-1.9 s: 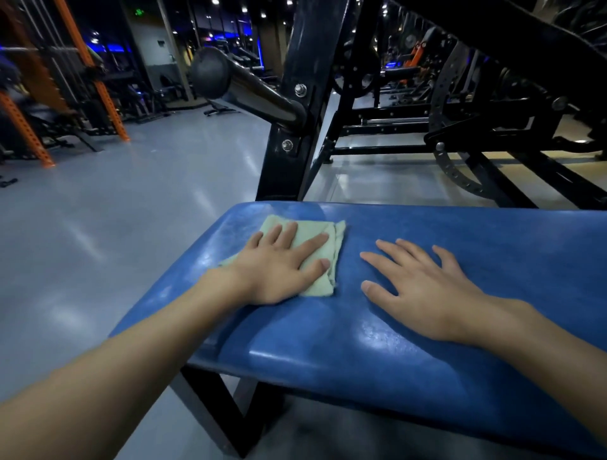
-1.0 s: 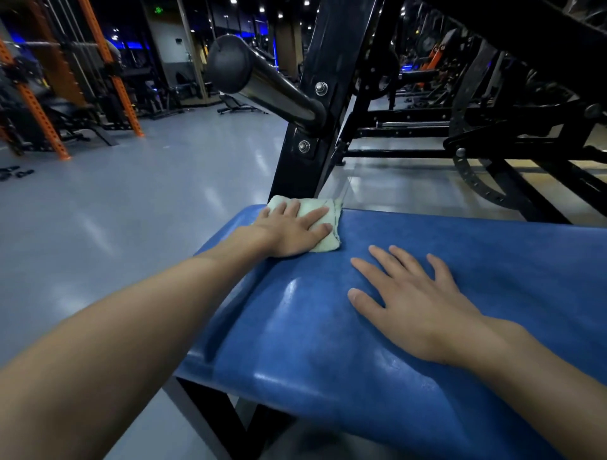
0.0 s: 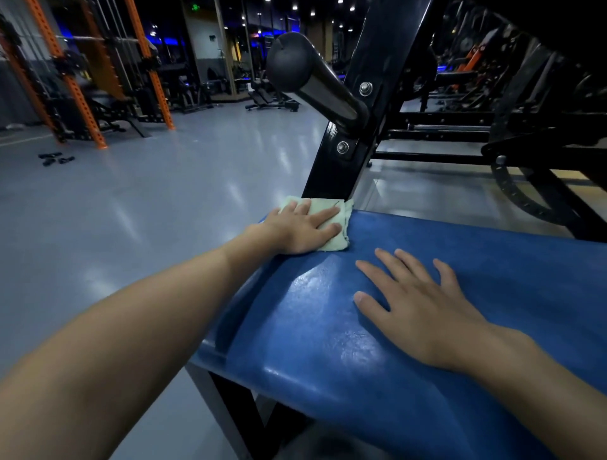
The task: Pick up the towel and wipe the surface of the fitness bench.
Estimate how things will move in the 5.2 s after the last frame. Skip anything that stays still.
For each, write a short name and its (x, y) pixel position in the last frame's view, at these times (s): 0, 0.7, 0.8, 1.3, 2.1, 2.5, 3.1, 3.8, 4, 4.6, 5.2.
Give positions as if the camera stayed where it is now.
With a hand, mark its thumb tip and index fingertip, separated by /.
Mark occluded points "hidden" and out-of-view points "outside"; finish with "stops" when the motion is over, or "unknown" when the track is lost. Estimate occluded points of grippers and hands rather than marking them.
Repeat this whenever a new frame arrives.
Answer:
light green towel: (315, 224) (279, 253) (292, 229) (354, 232) (507, 255) outside outside outside outside outside outside
left hand: (338, 227)/(335, 207) (303, 255)/(303, 230) (316, 232)/(312, 212) (386, 233)/(377, 210) (565, 257)/(538, 228) outside outside outside outside outside outside
right hand: (359, 291)/(359, 254) (373, 282)/(373, 248) (373, 282)/(374, 247) (490, 290)/(478, 257) outside outside outside outside outside outside outside

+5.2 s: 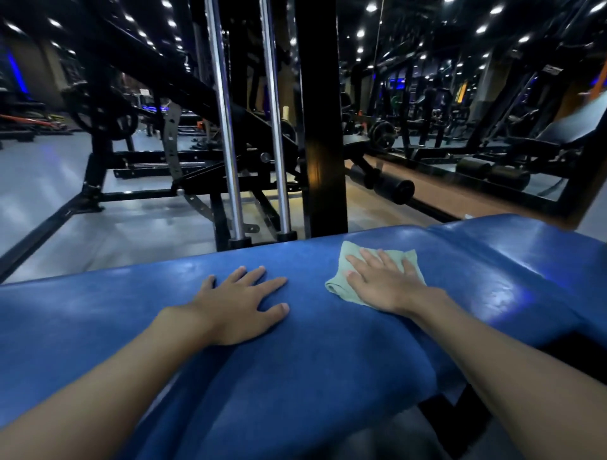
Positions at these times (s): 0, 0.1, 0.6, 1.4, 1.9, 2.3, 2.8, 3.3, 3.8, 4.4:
light green towel: (377, 275) (362, 278) (260, 304) (152, 330) outside outside outside outside outside (11, 437)
left hand: (287, 303)/(286, 274) (269, 309)/(268, 278) (141, 342)/(154, 306) (194, 319)/(189, 291) (0, 358)/(12, 312) outside outside outside outside (84, 410)/(83, 348)
right hand: (351, 270)/(347, 253) (335, 275)/(332, 256) (225, 304)/(229, 278) (213, 308)/(220, 284) (24, 358)/(68, 323) outside outside outside outside/(38, 330) (179, 346)/(195, 314)

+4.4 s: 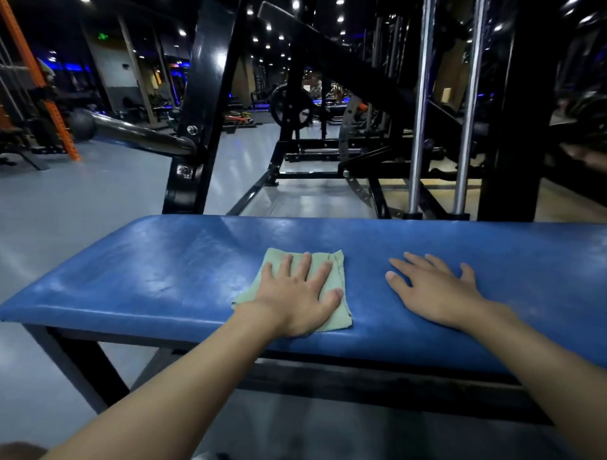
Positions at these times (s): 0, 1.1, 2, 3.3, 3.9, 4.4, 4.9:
light green towel: (300, 290) (495, 302) outside (578, 348) (431, 332) (425, 338) (320, 326)
left hand: (337, 288)/(327, 257) (409, 281)/(407, 262) outside (463, 320)/(451, 283) (353, 303)/(355, 277) (492, 358)/(462, 299) (368, 352)/(344, 300)
right hand: (388, 270)/(391, 256) (460, 288)/(449, 264) outside (549, 333)/(542, 313) (402, 325)/(408, 308) (523, 296)/(506, 288) (440, 286)/(438, 308)

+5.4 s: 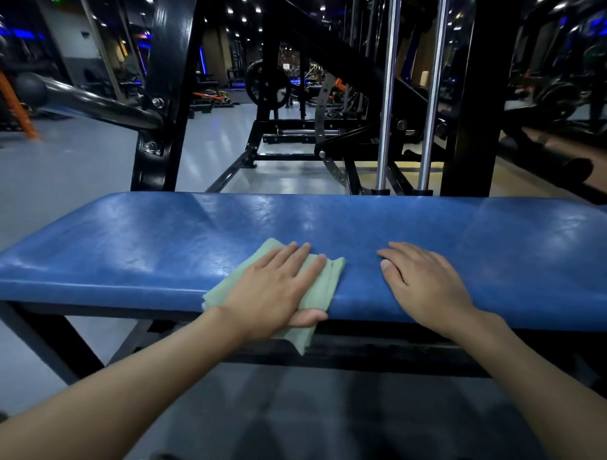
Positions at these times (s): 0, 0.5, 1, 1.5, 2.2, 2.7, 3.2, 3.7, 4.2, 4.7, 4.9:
light green towel: (280, 289) (266, 290) (175, 289) (151, 285) (89, 288) (47, 288) (19, 274) (32, 250) (60, 236) (110, 208) (118, 202)
left hand: (323, 310)/(311, 260) (312, 306)/(301, 258) (221, 298)/(213, 256) (187, 304)/(187, 252) (117, 268)/(124, 251) (64, 265)/(78, 249) (5, 245)/(9, 233) (63, 219)/(57, 223) (76, 216)/(73, 211) (128, 190)/(127, 192) (152, 190)/(156, 190)
right hand: (387, 259)/(379, 250) (376, 255)/(375, 261) (255, 245)/(258, 256) (222, 251)/(224, 241) (129, 240)/(140, 242) (79, 252)/(111, 251) (75, 253)/(107, 253) (80, 255)/(92, 235) (95, 245)/(100, 225) (101, 235)/(103, 224) (164, 211)/(169, 205)

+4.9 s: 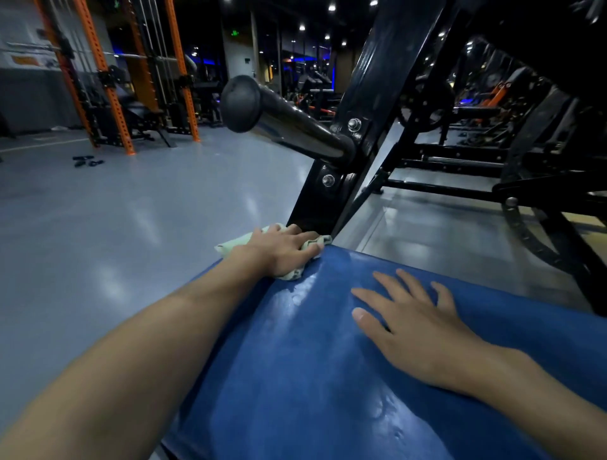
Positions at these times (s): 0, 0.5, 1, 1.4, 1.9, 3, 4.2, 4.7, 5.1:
light green towel: (275, 250) (334, 266) (377, 280) (459, 306) (526, 321) outside outside outside outside
left hand: (320, 243)/(319, 238) (396, 259)/(381, 252) (436, 272)/(425, 257) (516, 294)/(509, 277) outside/(604, 303) outside outside outside outside
right hand: (356, 306)/(351, 282) (469, 328)/(461, 292) (561, 367)/(537, 317) outside outside outside outside outside outside

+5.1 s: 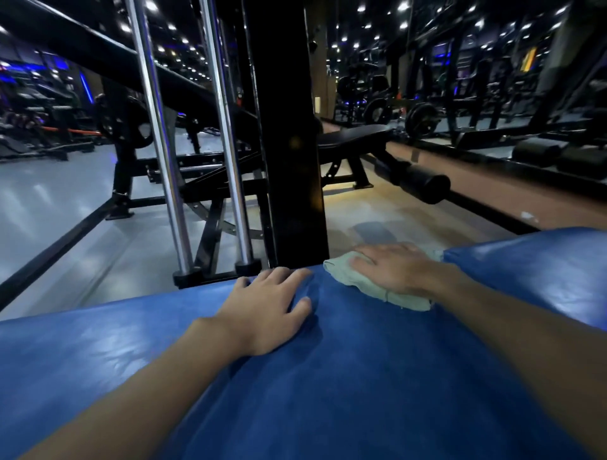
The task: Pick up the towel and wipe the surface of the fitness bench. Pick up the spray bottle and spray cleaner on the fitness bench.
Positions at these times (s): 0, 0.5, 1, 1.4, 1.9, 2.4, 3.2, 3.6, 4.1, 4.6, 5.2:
light green towel: (384, 276) (421, 272) (438, 283) (449, 289) (517, 353) outside hidden hidden hidden hidden hidden
left hand: (310, 294)/(310, 269) (394, 309)/(388, 283) (409, 331)/(395, 292) (457, 365)/(426, 306) (462, 369)/(424, 319) outside/(492, 388) unknown
right hand: (353, 256)/(353, 245) (405, 245)/(415, 245) (408, 264)/(428, 249) (421, 270)/(439, 253) (483, 331)/(499, 311) (572, 397)/(578, 363) unknown

